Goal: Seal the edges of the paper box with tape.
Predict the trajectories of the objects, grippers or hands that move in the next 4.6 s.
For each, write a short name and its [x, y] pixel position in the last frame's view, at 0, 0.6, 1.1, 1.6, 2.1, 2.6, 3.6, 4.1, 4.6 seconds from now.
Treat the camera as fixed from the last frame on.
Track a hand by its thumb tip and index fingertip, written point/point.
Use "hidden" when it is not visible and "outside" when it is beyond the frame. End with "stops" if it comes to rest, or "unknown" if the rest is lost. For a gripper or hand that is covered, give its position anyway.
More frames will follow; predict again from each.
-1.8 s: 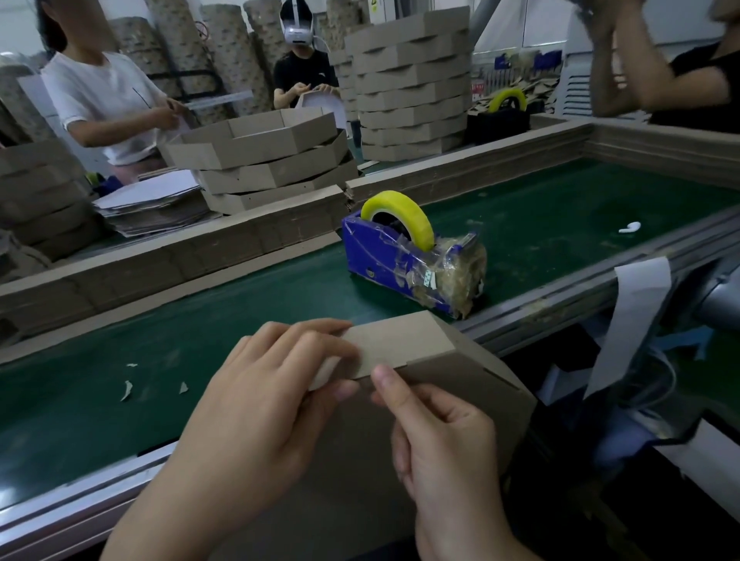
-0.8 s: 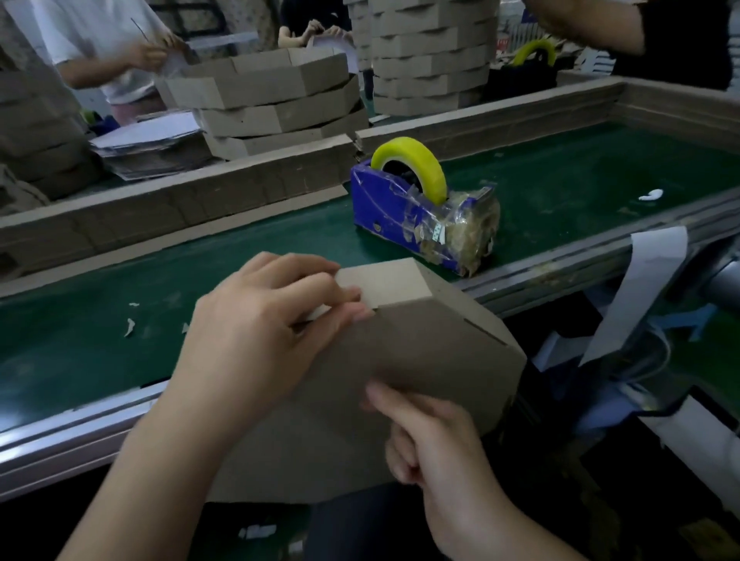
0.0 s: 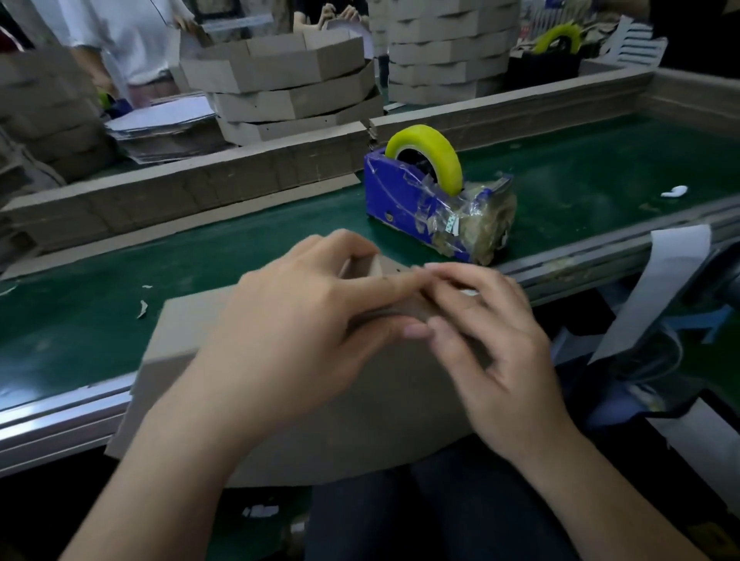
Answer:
octagonal cardboard box: [335, 376] [353, 373] [360, 370] [359, 372] [360, 366] [369, 363] [362, 368] [364, 369] [355, 368]
piece of clear tape: hidden hidden hidden [480, 168] [493, 171] [520, 223] [411, 294] [407, 302] [398, 311]
left hand: [426, 321]/[433, 274] [343, 328]/[365, 287] [377, 309]/[395, 282] [376, 309]/[394, 279] [375, 304]/[392, 273] [386, 299]/[402, 269] [385, 310]/[387, 295] [382, 315]/[409, 284] [413, 289]/[391, 296]
right hand: [434, 310]/[420, 266] [420, 288]/[404, 249] [487, 163]/[482, 186] [479, 165]/[481, 172] [517, 183]/[539, 188] [523, 217]/[529, 231] [407, 301]/[403, 323] [407, 309]/[397, 340] [398, 331]/[380, 355]

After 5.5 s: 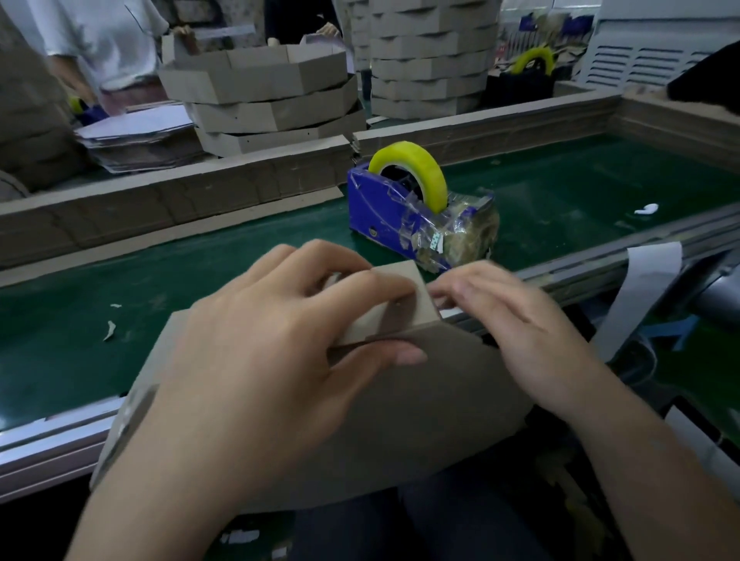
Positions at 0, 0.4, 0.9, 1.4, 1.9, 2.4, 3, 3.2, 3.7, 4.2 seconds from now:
octagonal cardboard box: [347, 399] [362, 384] [358, 392] [358, 396] [340, 399] [344, 402] [351, 397] [348, 394] [351, 395] [344, 400]
blue tape dispenser with yellow roll: [421, 213] [421, 213] [421, 213] [421, 213] [421, 213] [421, 213] [421, 213] [414, 213] [406, 220] [404, 219]
piece of clear tape: hidden hidden hidden hidden hidden hidden [469, 185] [474, 179] [478, 203] [500, 198]
left hand: [418, 340]/[403, 297] [324, 354]/[325, 275] [263, 368]/[271, 299] [339, 342]/[366, 301] [329, 345]/[338, 324] [339, 333]/[342, 326] [341, 330]/[341, 324] stops
right hand: [447, 286]/[418, 300] [449, 278]/[453, 288] [433, 287]/[417, 270] [401, 286]/[386, 282] [387, 290]/[376, 294] [470, 167]/[462, 186] [476, 176]/[476, 185] [494, 190]/[505, 194] [508, 214]/[529, 216] [512, 200]/[511, 209]

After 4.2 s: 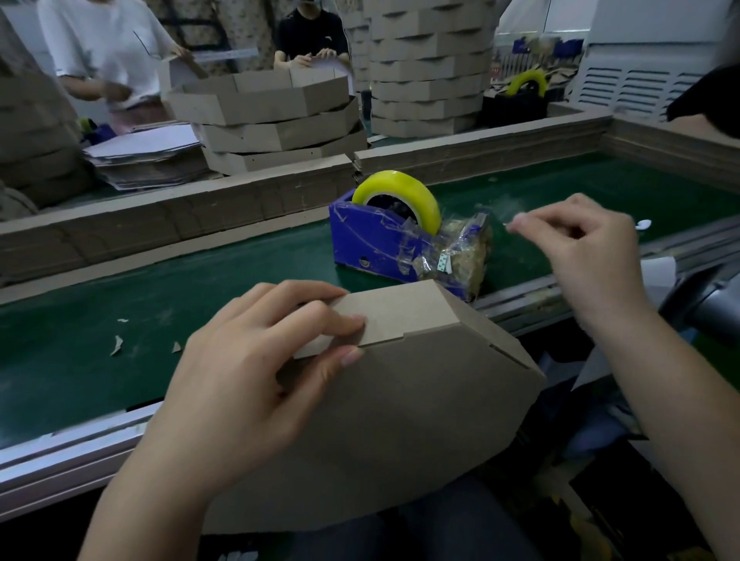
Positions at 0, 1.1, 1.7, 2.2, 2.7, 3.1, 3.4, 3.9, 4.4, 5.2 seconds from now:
octagonal cardboard box: [353, 413] [346, 413] [349, 411] [348, 408] [345, 407] [382, 387] [351, 409] [338, 406] stops
blue tape dispenser with yellow roll: [408, 239] [408, 239] [408, 239] [420, 237] [459, 226] stops
piece of clear tape: [498, 217] [364, 335] [358, 330] [351, 332] hidden hidden hidden hidden hidden hidden
piece of clear tape: hidden hidden hidden hidden hidden hidden hidden hidden [475, 208] [488, 199]
left hand: [352, 342]/[353, 338] [344, 336]/[361, 337] [358, 348]/[345, 325] [351, 376]/[345, 308] [415, 334]/[351, 313] [333, 359]/[316, 299] [337, 366]/[354, 317] [358, 345]/[369, 310] stops
right hand: [509, 219]/[509, 228] [367, 368]/[335, 367] [504, 245]/[475, 281] [442, 252]/[475, 225] [468, 298]/[463, 301] [475, 269]/[450, 256] [393, 310]/[385, 296] [486, 189]/[477, 214] [473, 204]/[476, 211] [493, 211]/[504, 215]

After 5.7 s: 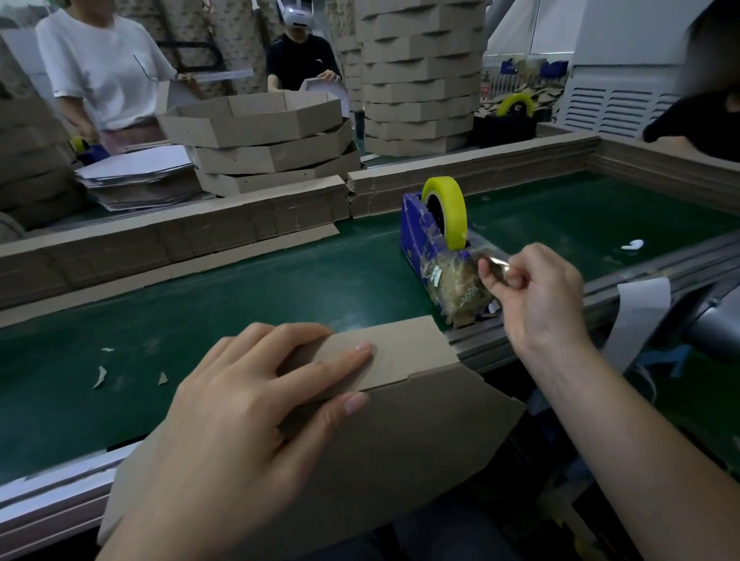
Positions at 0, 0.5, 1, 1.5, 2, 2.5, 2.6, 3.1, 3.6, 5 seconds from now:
octagonal cardboard box: [330, 445] [328, 444] [324, 450] [334, 450] [332, 451] [324, 452] [322, 452] [314, 449] [284, 344] [276, 205]
piece of clear tape: [495, 264] [491, 281] [442, 301] [369, 380] [360, 388] [357, 362] [346, 363] hidden hidden hidden
left hand: [355, 386]/[365, 347] [354, 386]/[364, 348] [361, 384]/[341, 375] [345, 397]/[346, 373] [346, 394]/[377, 356] [355, 367]/[343, 360] [346, 376]/[331, 355] [341, 380]/[318, 326] [293, 247]/[282, 192] [254, 140]/[256, 118]
right hand: [502, 256]/[522, 276] [493, 283]/[501, 309] [456, 301]/[453, 316] [376, 388]/[364, 419] [365, 417]/[353, 427] [376, 407]/[371, 451] [410, 394]/[400, 424] [381, 356]/[376, 337] [445, 139]/[430, 139] [393, 184]/[383, 169]

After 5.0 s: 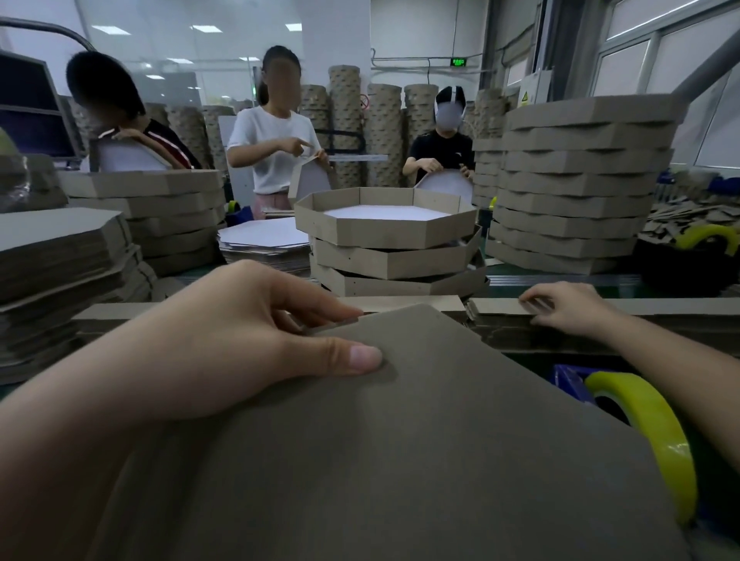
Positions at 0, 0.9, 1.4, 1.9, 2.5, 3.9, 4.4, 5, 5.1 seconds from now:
octagonal cardboard box: [393, 474] [391, 490] hidden hidden hidden hidden hidden hidden hidden
creased cardboard side strip: [578, 308] [574, 293] [738, 360] hidden hidden hidden hidden hidden hidden
left hand: [387, 358]/[395, 293] [378, 383]/[389, 307] unknown
right hand: [527, 320]/[516, 297] [519, 302]/[513, 265] [610, 383]/[553, 259] unknown

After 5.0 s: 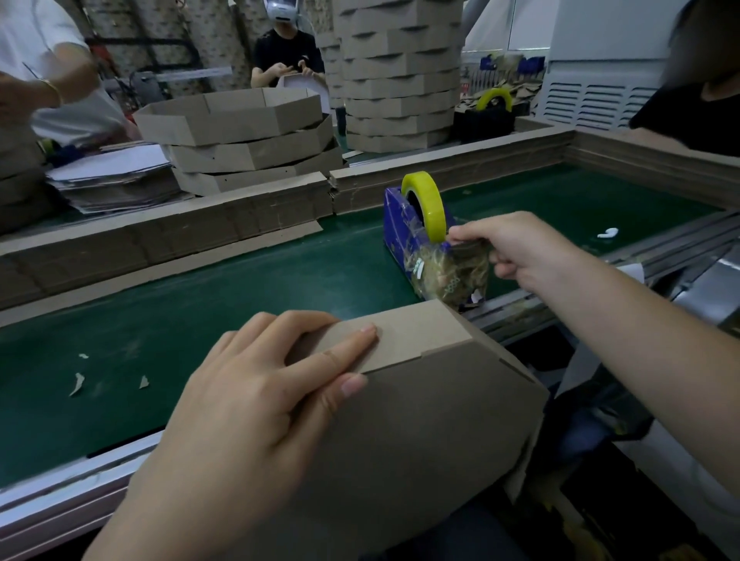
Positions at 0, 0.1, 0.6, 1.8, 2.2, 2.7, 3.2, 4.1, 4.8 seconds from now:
octagonal cardboard box: [358, 445] [360, 441] [359, 432] [352, 437] [351, 435] [344, 439] [342, 443] [351, 437] [361, 413]
creased cardboard side strip: [445, 327] [446, 325] [440, 320] [438, 314] [433, 315] [427, 317] [430, 320] [377, 341] [425, 329]
piece of clear tape: [450, 232] [451, 231] [463, 234] [365, 341] [366, 352] [357, 358] [365, 359] hidden hidden
left hand: [351, 369]/[371, 330] [349, 366]/[369, 328] [342, 360]/[363, 321] [353, 355]/[346, 347] [344, 358]/[346, 348] [349, 338]/[364, 345] [369, 348]/[359, 354] [343, 446]/[303, 331] [404, 387]/[385, 307]
right hand: [449, 230]/[451, 244] [448, 235]/[452, 240] [469, 244]/[475, 249] [376, 344]/[367, 357] [361, 338]/[357, 374] [367, 385]/[342, 388] [359, 371]/[355, 402] [423, 375]/[415, 309] [447, 226]/[450, 247]

